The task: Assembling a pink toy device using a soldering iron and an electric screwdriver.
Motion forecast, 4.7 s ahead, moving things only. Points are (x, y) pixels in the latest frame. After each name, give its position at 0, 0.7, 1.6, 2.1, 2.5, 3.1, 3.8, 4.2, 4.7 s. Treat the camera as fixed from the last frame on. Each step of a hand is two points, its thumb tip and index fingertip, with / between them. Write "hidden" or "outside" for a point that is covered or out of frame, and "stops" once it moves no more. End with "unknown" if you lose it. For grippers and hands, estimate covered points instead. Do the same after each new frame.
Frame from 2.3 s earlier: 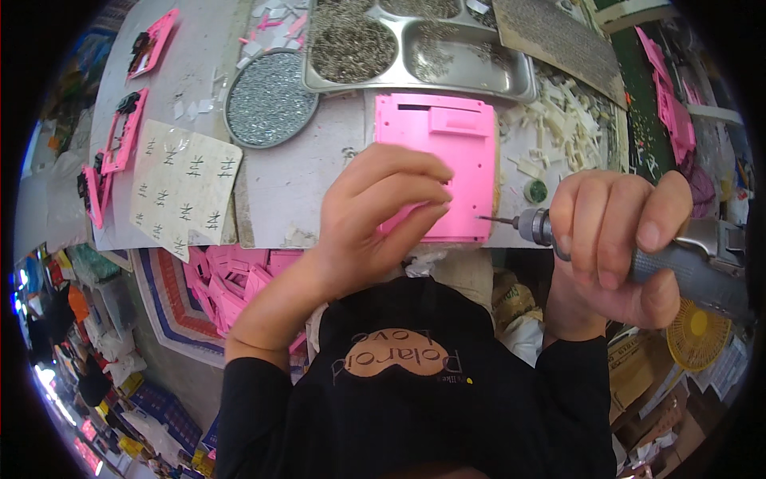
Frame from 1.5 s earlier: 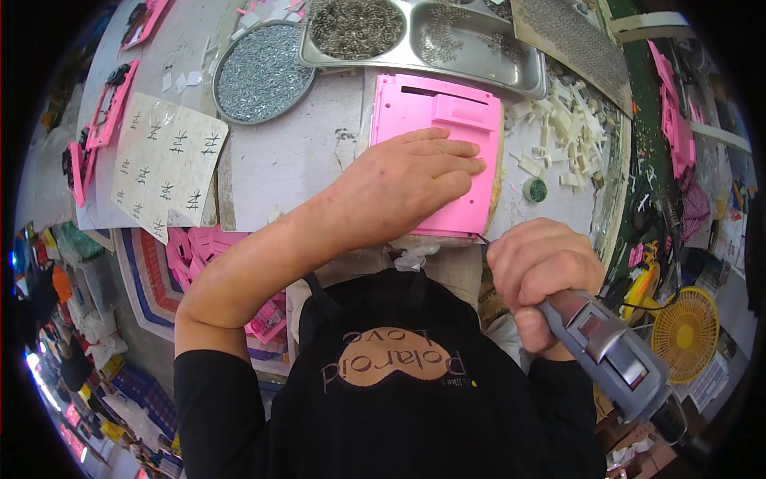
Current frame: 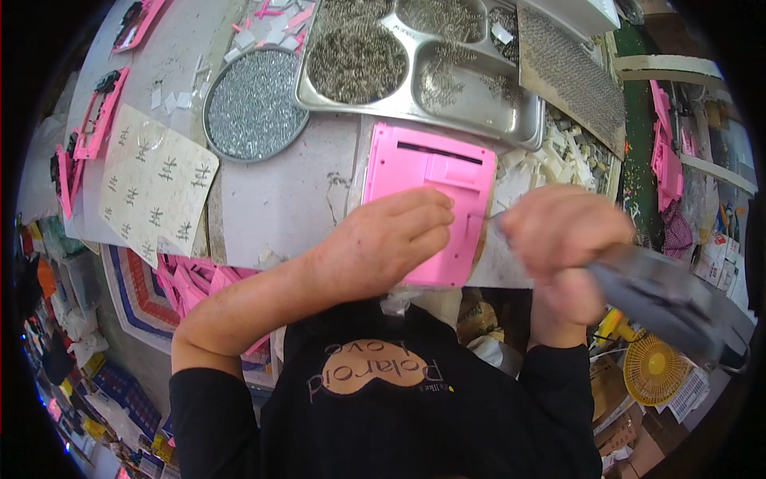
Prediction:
gray electric screwdriver: (652, 293) (666, 298) (635, 352) (622, 335) (619, 129) (592, 140) (593, 371) (521, 373) (458, 339)
closed pink toy device: (429, 204) (430, 204) (423, 207) (423, 207) (423, 207) (423, 207) (423, 207) (423, 207) (382, 209)
left hand: (426, 249)/(444, 232) (439, 249)/(448, 235) (406, 235)/(407, 236) (386, 217)/(380, 216) (268, 121)/(259, 112) (275, 116)/(271, 116) (367, 229)/(369, 222) (344, 230)/(337, 231) (347, 248)/(336, 251)
right hand: (575, 284)/(583, 268) (642, 314)/(645, 264) (568, 405)/(577, 332) (555, 396)/(566, 302) (528, 104)/(496, 67) (436, 105)/(449, 110) (526, 432)/(521, 343) (445, 392)/(438, 307) (337, 306)/(365, 273)

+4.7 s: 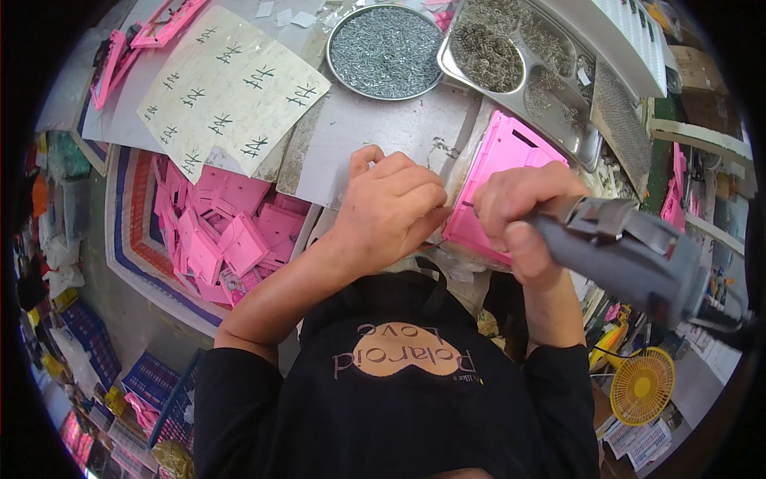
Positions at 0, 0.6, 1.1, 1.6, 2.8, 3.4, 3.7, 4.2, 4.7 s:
gray electric screwdriver: (610, 251) (635, 306) (581, 351) (668, 285) (700, 288) (692, 209) (716, 162) stops
closed pink toy device: (503, 174) (519, 197) (523, 196) (571, 219) (157, 227) hidden hidden hidden hidden
open pink casing with circuit board: outside outside outside outside outside outside outside (524, 180) (519, 195)
left hand: (439, 207)/(436, 204) (451, 237)/(470, 218) (447, 228)/(482, 213) (501, 219)/(532, 205) (161, 237)/(158, 246) outside outside (466, 248)/(465, 231) (451, 246)/(458, 236)
right hand: (503, 228)/(516, 210) (581, 323)/(577, 269) (474, 298)/(491, 279) (644, 259)/(646, 226) (693, 286)/(694, 259) (689, 227)/(690, 162) (653, 266)/(680, 236) (577, 165)/(555, 139) (530, 199)/(540, 186)

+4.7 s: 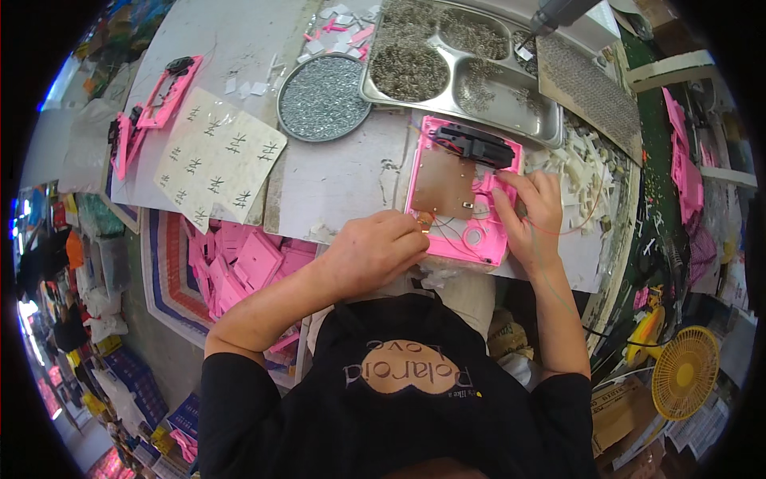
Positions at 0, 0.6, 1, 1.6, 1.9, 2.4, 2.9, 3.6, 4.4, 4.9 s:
left hand: (420, 257)/(422, 246) (440, 288)/(464, 273) (399, 279)/(388, 280) (402, 266)/(407, 254) (410, 265)/(416, 254) (413, 272)/(419, 259) (411, 266)/(413, 256) (408, 266)/(411, 255) (401, 257)/(409, 246) (404, 255)/(410, 244)
right hand: (496, 194)/(503, 179) (477, 297)/(473, 263) (422, 262)/(422, 239) (479, 240)/(484, 219) (577, 15)/(577, 13) outside outside (630, 126)/(632, 113) (501, 224)/(498, 205) (489, 238)/(490, 225)

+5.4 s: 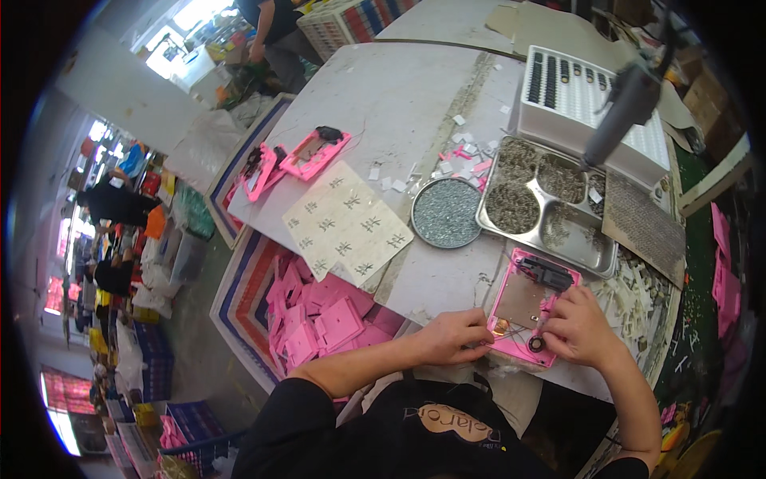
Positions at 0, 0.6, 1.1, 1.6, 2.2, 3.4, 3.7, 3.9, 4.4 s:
white plastic plunger piece: hidden hidden hidden (623, 330) (622, 338) (601, 241) (596, 248) (601, 249) (566, 323)
small metal spring: hidden hidden hidden hidden hidden (581, 237) (578, 241) (573, 263) (554, 321)
left hand: (484, 349)/(487, 342) (478, 351)/(487, 341) (476, 352)/(485, 341) (561, 248)/(561, 242) (576, 237)/(576, 233) (580, 238)/(579, 231) (579, 227)/(560, 248) (578, 232)/(567, 254) (545, 318)/(547, 329)
right hand: (548, 339)/(551, 334) (540, 352)/(545, 343) (535, 353)/(542, 341) (623, 331)/(628, 320) (617, 339)/(627, 336) (596, 242)/(601, 241) (588, 251)/(597, 249) (598, 252)/(605, 248) (573, 328)/(581, 323)

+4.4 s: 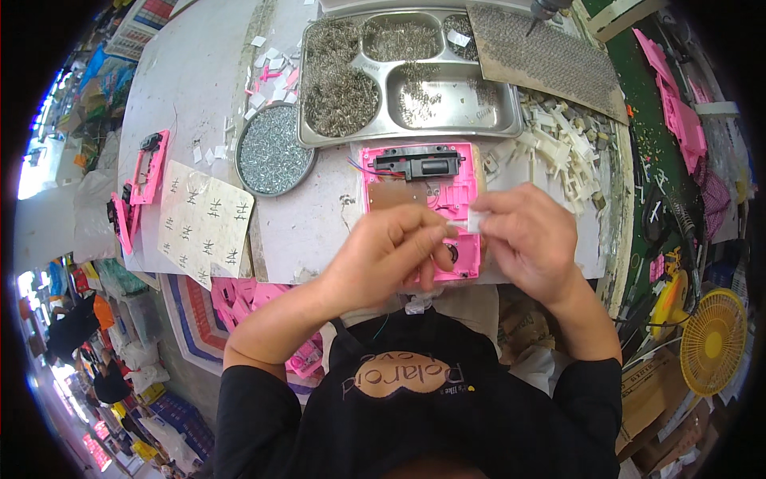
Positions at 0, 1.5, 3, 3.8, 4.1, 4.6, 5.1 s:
open pink casing with circuit board: (421, 206) (421, 206) (421, 206) (417, 202) (420, 202) (423, 207) (415, 222)
left hand: (436, 226)/(450, 235) (424, 201)/(421, 208) (435, 214)/(429, 209) (431, 248)/(450, 229) (428, 245)/(445, 227) (439, 247)/(454, 228) (305, 202)/(296, 177)
right hand: (485, 224)/(491, 219) (494, 241)/(494, 223) (477, 235)/(471, 218) (466, 270)/(463, 230) (484, 260)/(480, 225) (479, 237)/(478, 221) (513, 250)/(513, 220)

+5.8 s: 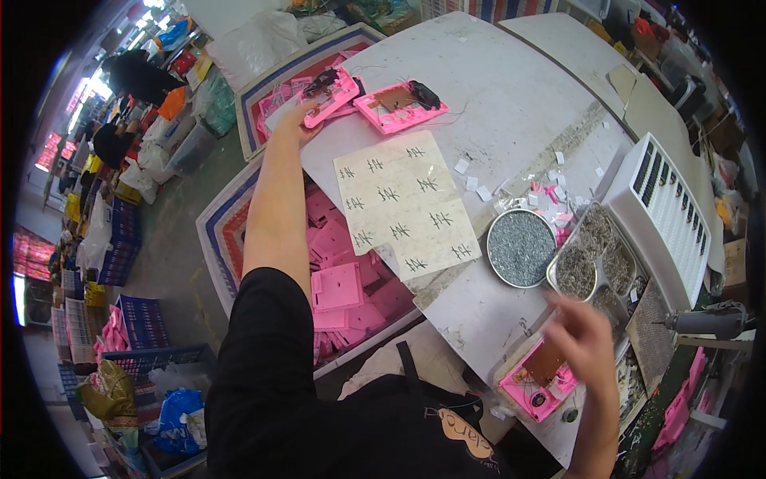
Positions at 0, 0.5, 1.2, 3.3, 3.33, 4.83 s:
open pink casing with circuit board: (401, 107) (407, 108) (541, 145) (560, 174) (559, 172) (551, 183)
open pink casing with circuit board: (328, 96) (327, 94) (400, 175) (428, 199) (428, 200) (457, 199)
left hand: (311, 101)/(313, 107) (309, 103)/(311, 103) (372, 182)/(379, 178) (400, 198)/(382, 178) (402, 200)/(384, 179) (410, 202)/(374, 198)
right hand: (544, 327)/(545, 298) (407, 122)/(421, 126) (566, 169)/(576, 151) (543, 194)/(547, 190) (543, 193)/(546, 189) (549, 212)/(553, 200)

